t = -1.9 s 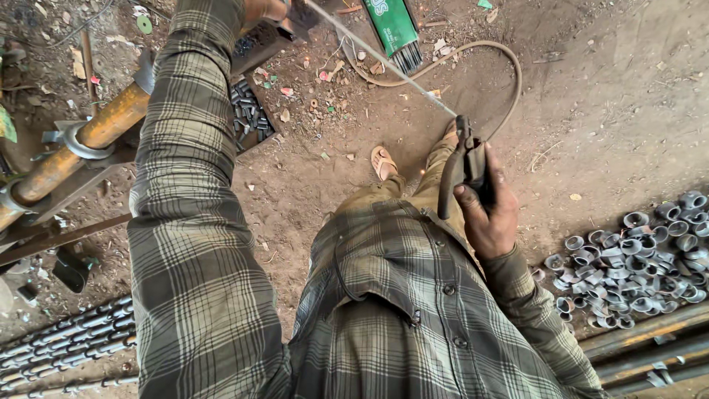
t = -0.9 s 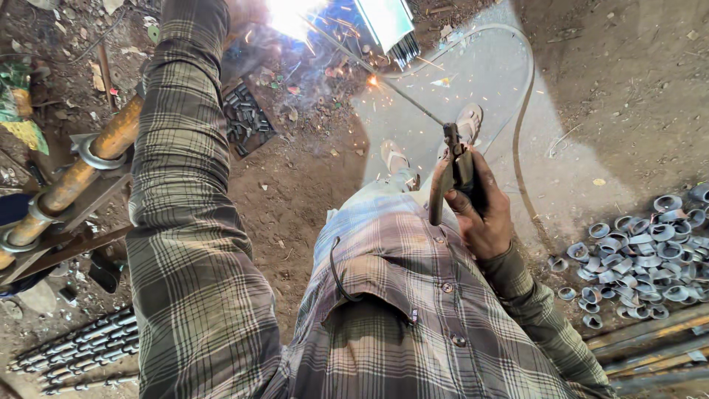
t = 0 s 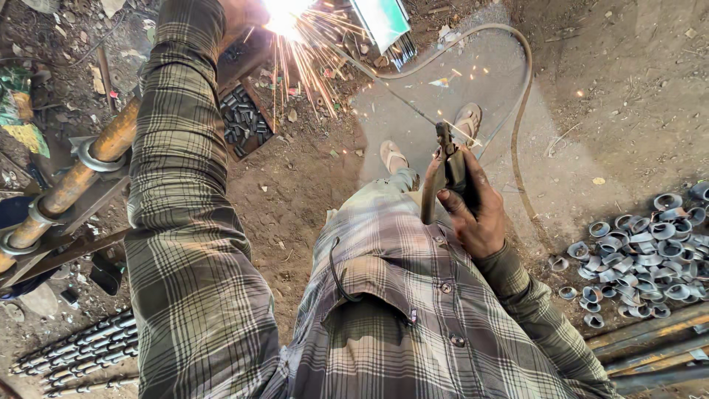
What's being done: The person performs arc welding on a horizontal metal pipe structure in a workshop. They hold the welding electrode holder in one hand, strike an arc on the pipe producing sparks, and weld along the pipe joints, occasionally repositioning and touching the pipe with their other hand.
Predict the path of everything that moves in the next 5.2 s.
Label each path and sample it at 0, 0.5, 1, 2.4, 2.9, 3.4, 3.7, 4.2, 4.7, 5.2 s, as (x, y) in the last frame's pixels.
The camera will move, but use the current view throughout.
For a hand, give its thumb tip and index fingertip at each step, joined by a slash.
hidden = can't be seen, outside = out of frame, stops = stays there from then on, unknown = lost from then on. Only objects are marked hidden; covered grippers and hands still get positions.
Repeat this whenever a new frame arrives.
black welding electrode holder: (451, 170) (451, 169) (572, 133) outside outside outside outside (588, 15) (520, 97) (498, 90)
thin grey welding electrode rod: (371, 73) (368, 73) (487, 12) outside outside outside outside outside (394, 14) (365, 19)
right hand: (441, 194)/(464, 147) (442, 194)/(465, 147) (558, 166)/(591, 115) outside outside outside outside (595, 67)/outside (520, 129)/(537, 57) (504, 126)/(510, 50)

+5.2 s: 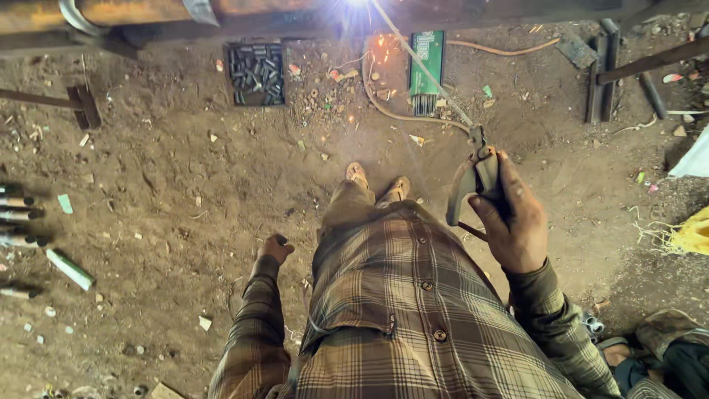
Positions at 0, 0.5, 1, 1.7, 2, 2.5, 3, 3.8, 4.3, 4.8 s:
black welding electrode holder: (482, 174) (488, 163) (491, 156) (470, 181) (461, 181) (460, 179) (460, 178) (548, 173) (525, 193) (538, 173)
thin grey welding electrode rod: (421, 64) (428, 62) (433, 59) (332, 91) (320, 111) (322, 142) (317, 138) (576, 34) (587, 54) (599, 74)
left hand: (305, 238)/(292, 228) (319, 217)/(310, 205) (318, 235)/(305, 227) (394, 147)/(389, 104) (415, 137)/(416, 127) (405, 149)/(405, 136) (398, 147)/(397, 132) (286, 111)/(284, 103) (283, 98)/(280, 93) (259, 54)/(263, 42)
right hand: (473, 201)/(504, 153) (480, 189)/(512, 141) (483, 183)/(514, 134) (487, 201)/(477, 163) (455, 227)/(471, 167) (451, 225)/(465, 165) (450, 227)/(458, 165) (523, 184)/(541, 153) (497, 198)/(530, 174) (509, 178)/(538, 160)

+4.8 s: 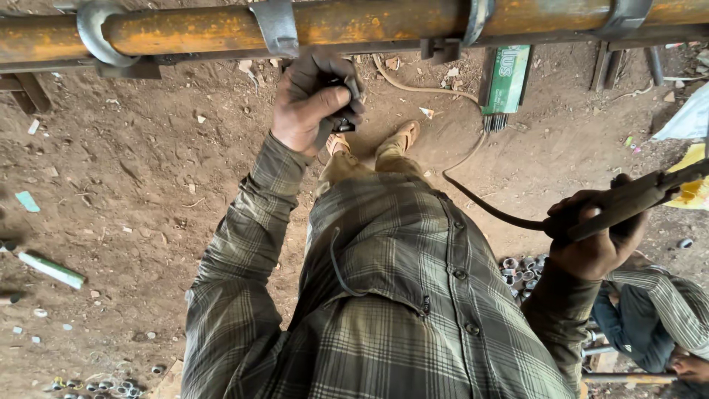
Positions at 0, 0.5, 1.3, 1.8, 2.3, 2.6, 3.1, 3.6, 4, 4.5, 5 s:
black welding electrode holder: (623, 204) (623, 197) (604, 223) (599, 227) (612, 242) (567, 250) (560, 162) (556, 107) (621, 93) (627, 80) (625, 76)
thin grey welding electrode rod: (707, 116) (699, 73) (683, 103) (675, 103) (568, 92) (467, 126) (459, 73) (451, 63) (468, 34) (482, 22) (487, 22)
small cylindrical metal pin: (351, 86) outside (370, 2) outside outside outside outside hidden hidden hidden hidden
left hand: (342, 89)/(343, 71) (360, 10)/outside (354, 10)/outside (370, 6)/outside outside outside (365, 181)/(369, 161) (398, 202)/(395, 190) (394, 205)/(391, 193) stops
right hand: (594, 209)/(617, 187) (595, 203)/(616, 182) (579, 225)/(602, 209) (571, 230)/(599, 211) (591, 265)/(617, 231) (567, 274)/(608, 227) (559, 194)/(584, 131) (573, 137)/(572, 75) (632, 129)/(666, 63) (631, 115)/(678, 44) (627, 113)/(672, 41)

